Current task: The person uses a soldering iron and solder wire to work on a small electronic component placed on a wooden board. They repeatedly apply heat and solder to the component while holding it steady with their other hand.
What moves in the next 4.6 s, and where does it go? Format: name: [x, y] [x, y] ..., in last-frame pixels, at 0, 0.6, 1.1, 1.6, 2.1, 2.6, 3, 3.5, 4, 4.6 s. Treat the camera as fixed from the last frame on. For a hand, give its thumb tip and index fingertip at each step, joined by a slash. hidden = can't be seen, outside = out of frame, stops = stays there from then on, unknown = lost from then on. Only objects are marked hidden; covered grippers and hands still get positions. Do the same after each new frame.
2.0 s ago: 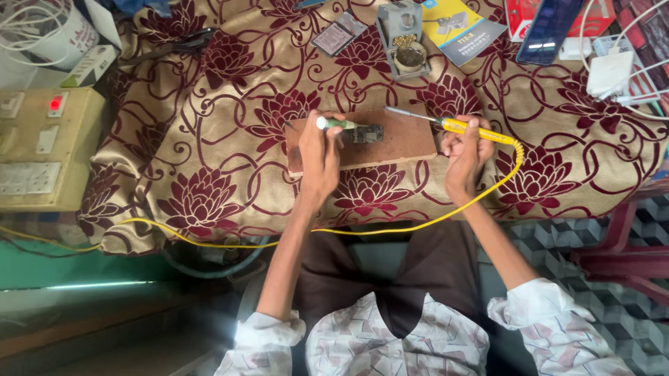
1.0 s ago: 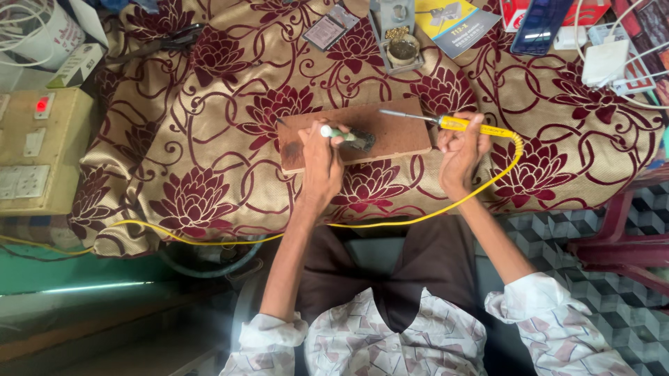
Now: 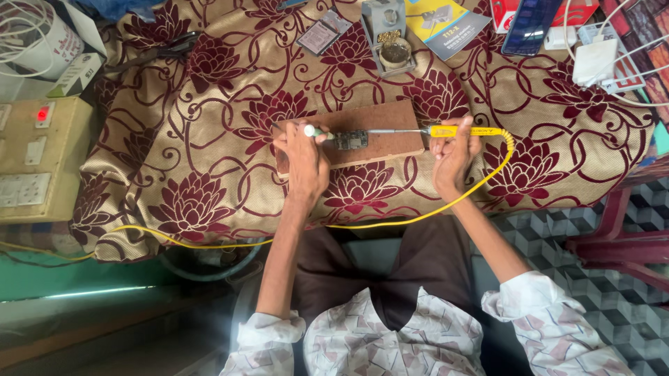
yellow soldering iron: [445, 132] [439, 131] [443, 128] [442, 141] [439, 144] [433, 145] [431, 141] [400, 109] [393, 100] [408, 112]
left hand: [316, 143]/[324, 130] [313, 141]/[318, 131] [311, 146]/[316, 136] [310, 149]/[317, 139] [312, 153]/[315, 142] [319, 156]/[325, 137] [319, 156]/[325, 137] [321, 159]/[325, 139] [317, 155]/[323, 140] [314, 152]/[320, 138]
right hand: [472, 117]/[445, 124] [462, 118]/[441, 120] [461, 119]/[446, 121] [455, 130]/[445, 138] [451, 132]/[443, 144] [445, 136]/[438, 142] [438, 131]/[438, 138] [392, 100]/[408, 117] [377, 96]/[392, 113] [395, 107]/[402, 111]

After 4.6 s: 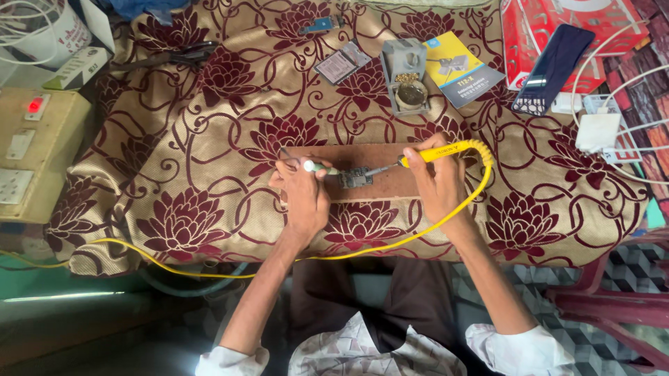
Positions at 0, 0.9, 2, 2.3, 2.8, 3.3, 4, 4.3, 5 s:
yellow soldering iron: [420, 157] [485, 180] [445, 118] [462, 158] [442, 183] [435, 187] [433, 192] [433, 192] [425, 158]
right hand: [409, 151]/[414, 154] [505, 173]/[485, 183] [451, 124]/[450, 112] [484, 155]/[463, 153] [453, 182]/[441, 177] [441, 189]/[430, 182] [437, 196]/[429, 185] [436, 193]/[430, 183] [425, 150]/[423, 154]

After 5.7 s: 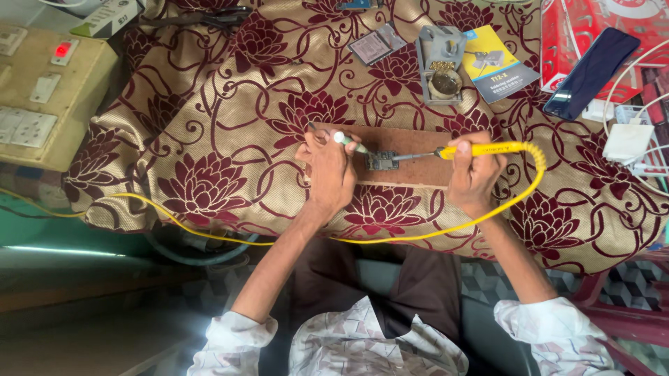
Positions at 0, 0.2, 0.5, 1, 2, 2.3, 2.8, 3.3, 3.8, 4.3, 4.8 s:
yellow soldering iron: [459, 151] [458, 143] [455, 147] [450, 140] [433, 129] [416, 145] [401, 135] [408, 140] [436, 111] [409, 102] [397, 114]
green and white pen-like tool: [349, 142] [349, 142] [349, 143] [348, 143] [343, 154] [351, 154] [365, 154] stops
left hand: [345, 158]/[355, 144] [346, 155]/[355, 143] [347, 159]/[355, 142] [345, 156]/[355, 144] [334, 166]/[339, 142] [318, 166]/[352, 138] [355, 257]/[373, 221] [367, 254]/[371, 217] [428, 121]/[434, 81] [402, 119]/[408, 109] [408, 112]/[402, 115]
right hand: [462, 141]/[455, 145] [461, 131]/[453, 139] [459, 135]/[452, 140] [452, 129]/[448, 137] [414, 126]/[419, 136] [404, 137]/[411, 154] [391, 130]/[395, 146] [396, 132]/[401, 148] [406, 134]/[417, 125] [449, 135]/[460, 130] [502, 150]/[507, 148]

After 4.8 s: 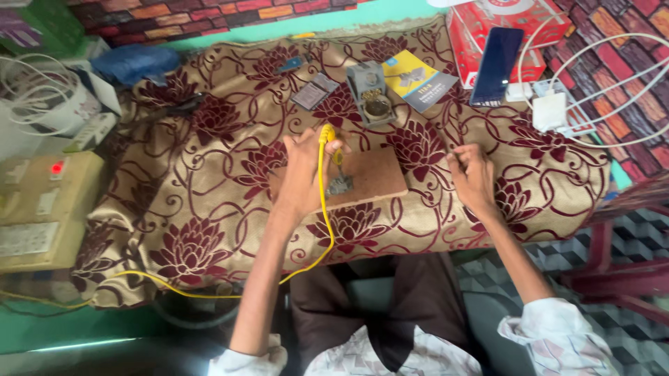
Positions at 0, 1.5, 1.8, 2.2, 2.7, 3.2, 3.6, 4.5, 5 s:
yellow soldering iron: [332, 144] [309, 150] [308, 145] [302, 157] [325, 176] [432, 200] [429, 136] [425, 125] [433, 182]
left hand: [338, 140]/[339, 144] [303, 139]/[317, 143] [307, 138]/[319, 144] [293, 147]/[307, 155] [322, 183]/[328, 176] [454, 226]/[465, 205] [325, 187]/[294, 190] [312, 194]/[265, 178] [331, 210]/[319, 189]
right hand: [450, 147]/[455, 145] [474, 149]/[477, 145] [476, 149]/[476, 145] [459, 107]/[497, 92] [475, 114]/[520, 99] [412, 217]/[417, 200] [417, 128]/[420, 116] [418, 117]/[417, 107] [428, 187]/[433, 175]

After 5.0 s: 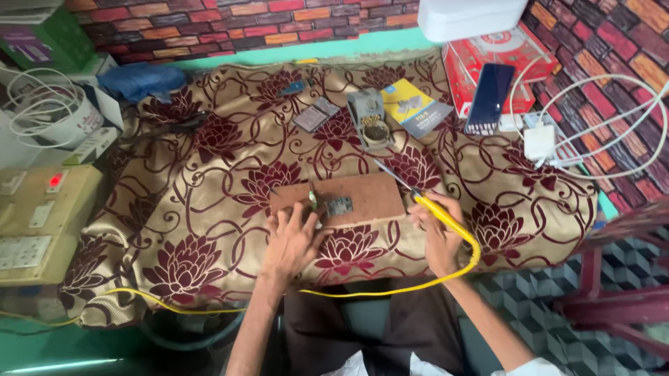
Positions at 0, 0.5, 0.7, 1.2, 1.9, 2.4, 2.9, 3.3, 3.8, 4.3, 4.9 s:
yellow soldering iron: [429, 206] [419, 198] [415, 199] [422, 197] [409, 201] [407, 202] [430, 156] [419, 142] [416, 204] [412, 210] [408, 211]
green and white pen-like tool: [314, 206] [302, 224] [313, 211] [301, 216] [293, 215] stops
left hand: [328, 230]/[316, 209] [301, 228]/[304, 217] [308, 217]/[314, 210] [297, 227]/[301, 212] [293, 225]/[293, 212] [289, 221]/[292, 215] [292, 222]/[295, 216] stops
right hand: [424, 211]/[429, 199] [417, 202]/[418, 190] [419, 201]/[414, 192] [432, 190]/[417, 189] [413, 193]/[402, 193] [410, 196]/[399, 196] [429, 151]/[426, 144] [414, 139]/[414, 131] [423, 201]/[409, 200] [420, 205]/[408, 204] [412, 205]/[404, 206]

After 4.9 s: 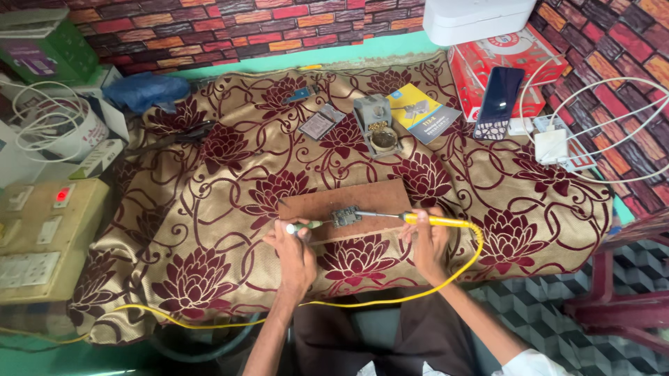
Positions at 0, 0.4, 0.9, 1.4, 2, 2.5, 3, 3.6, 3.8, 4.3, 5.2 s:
yellow soldering iron: [417, 218] [404, 213] [426, 150] [425, 153] [427, 211] [420, 214] [422, 216] [423, 216] [425, 214] [422, 214] [419, 213]
right hand: [422, 212]/[413, 213] [402, 207]/[406, 216] [429, 145]/[426, 139] [425, 151]/[423, 143] [440, 206]/[425, 205] [428, 208]/[418, 207] [429, 209]/[417, 211] [430, 209]/[419, 212] [434, 207]/[423, 207] [429, 206]/[418, 208] [426, 205]/[414, 208]

